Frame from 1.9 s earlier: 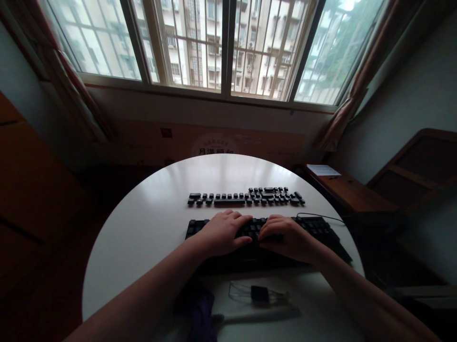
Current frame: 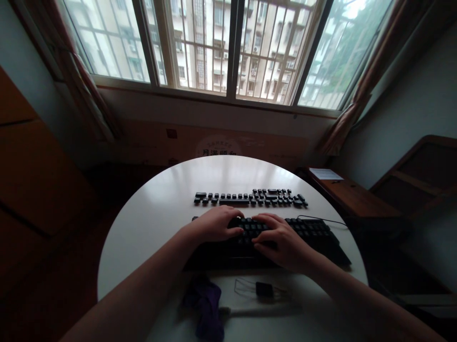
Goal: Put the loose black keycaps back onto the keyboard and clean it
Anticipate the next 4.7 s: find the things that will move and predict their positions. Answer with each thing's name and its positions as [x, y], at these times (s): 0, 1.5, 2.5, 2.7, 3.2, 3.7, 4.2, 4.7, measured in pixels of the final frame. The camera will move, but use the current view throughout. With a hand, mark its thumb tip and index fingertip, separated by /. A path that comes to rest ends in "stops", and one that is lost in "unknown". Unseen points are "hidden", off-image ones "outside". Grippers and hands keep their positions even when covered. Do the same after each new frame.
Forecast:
small black keycap: [255, 191] [253, 188] [257, 238] [258, 238] [257, 240] hidden hidden hidden
left hand: [241, 232]/[245, 221] [248, 232]/[249, 215] [242, 225]/[245, 210] [243, 225]/[245, 211] [242, 225]/[244, 211] [265, 236]/[259, 216] [264, 238]/[256, 217] [265, 235]/[257, 213]
right hand: [257, 247]/[255, 246] [254, 188]/[251, 188] [263, 244]/[257, 238] [263, 244]/[257, 239] [262, 250]/[264, 252] [279, 201]/[274, 198] [264, 189]/[261, 186] [259, 187]/[257, 185]

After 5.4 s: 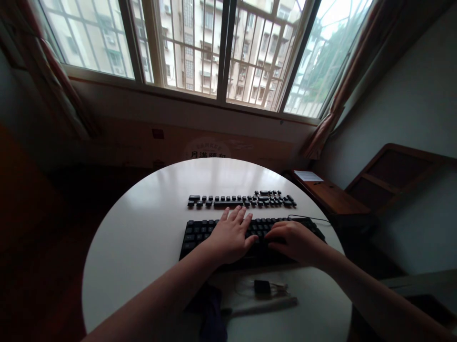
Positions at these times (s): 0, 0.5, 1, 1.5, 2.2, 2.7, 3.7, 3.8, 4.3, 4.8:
small black keycap: [256, 193] [256, 193] [256, 193] [256, 193] [255, 191] [265, 205] [270, 238] [270, 238] hidden hidden
left hand: [258, 236]/[252, 215] [256, 238]/[252, 216] [256, 238]/[252, 216] [252, 236]/[264, 239] [255, 238]/[258, 218] [250, 233]/[245, 212] [239, 214]/[239, 216] [240, 215]/[239, 216] [255, 242]/[262, 230] [264, 256]/[270, 241]
right hand: [271, 245]/[263, 241] [267, 244]/[265, 245] [271, 248]/[264, 244] [275, 187]/[269, 186] [258, 194]/[256, 190] [267, 207]/[264, 205] [271, 242]/[270, 245] [271, 242]/[272, 246] [280, 223]/[284, 232] [272, 189]/[269, 189]

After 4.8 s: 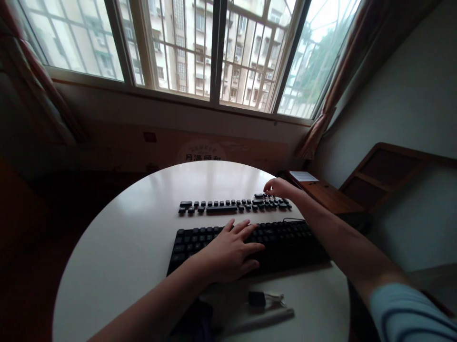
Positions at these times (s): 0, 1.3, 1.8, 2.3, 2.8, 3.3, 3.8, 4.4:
wide black Enter keycap: [259, 196] [278, 241] stops
left hand: [259, 266]/[265, 249] [256, 260]/[264, 249] [249, 255]/[264, 249] [245, 255]/[264, 250] [245, 255]/[263, 250] [250, 257]/[268, 246] [266, 264]/[273, 245] [272, 269]/[276, 246]
right hand: [267, 193]/[265, 193] [281, 247]/[279, 248] [277, 247]/[274, 251] [276, 246]/[274, 250] [276, 245]/[275, 249] [282, 247]/[267, 238] [296, 258]/[285, 238] [283, 202]/[277, 198]

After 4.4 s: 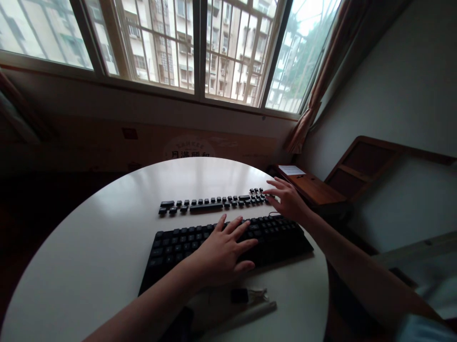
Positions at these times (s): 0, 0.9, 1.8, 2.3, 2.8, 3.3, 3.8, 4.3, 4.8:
small black keycap: [251, 190] [251, 181] [291, 233] [288, 230] stops
left hand: [254, 267]/[260, 243] [254, 263]/[257, 241] [221, 217]/[219, 217] [218, 212]/[214, 215] [217, 212]/[215, 213] [218, 213]/[217, 213] [217, 213]/[217, 213] [216, 213]/[217, 207] [217, 213]/[218, 207]
right hand: [268, 198]/[262, 194] [253, 185]/[250, 182] [290, 236]/[289, 231] stops

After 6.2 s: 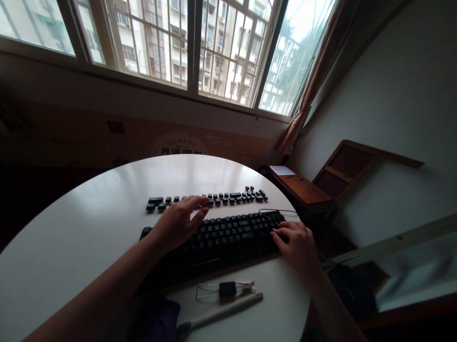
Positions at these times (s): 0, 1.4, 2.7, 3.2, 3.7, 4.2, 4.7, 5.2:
small black keycap: [247, 188] [245, 187] [276, 224] hidden hidden hidden hidden hidden
small black keycap: [252, 188] [252, 188] [252, 188] [252, 188] [252, 188] [252, 188] [257, 182] [284, 221]
left hand: [206, 209]/[209, 202] [208, 224]/[195, 233] [207, 226]/[195, 235] stops
right hand: [274, 233]/[273, 233] [247, 189]/[244, 187] [282, 229]/[274, 229] [283, 244]/[282, 218] [277, 221]/[270, 205] [252, 189]/[253, 185] [258, 183]/[256, 183] [287, 226]/[283, 225]

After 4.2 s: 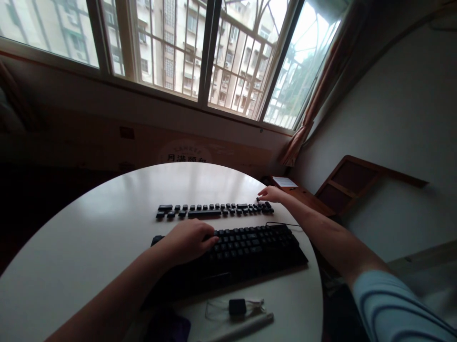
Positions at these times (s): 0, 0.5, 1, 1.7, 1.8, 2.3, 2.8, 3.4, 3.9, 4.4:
small black keycap: [258, 199] [265, 193] [294, 236] [291, 240] hidden hidden hidden hidden hidden hidden
left hand: [215, 239]/[205, 247] [216, 239]/[205, 247] [216, 237]/[206, 246] [216, 238]/[206, 246] [216, 239]/[206, 246] [214, 250]/[203, 249] [214, 261]/[206, 254] [171, 197]/[169, 202] [160, 201]/[156, 204] [164, 203]/[161, 203]
right hand: [258, 200]/[259, 196] [265, 195]/[263, 194] [296, 240]/[292, 239] [293, 249]/[287, 238] [295, 251]/[288, 239] [297, 259]/[292, 239] [299, 257]/[291, 243] [259, 192]/[252, 184] [247, 209]/[240, 207] [258, 208]/[251, 205]

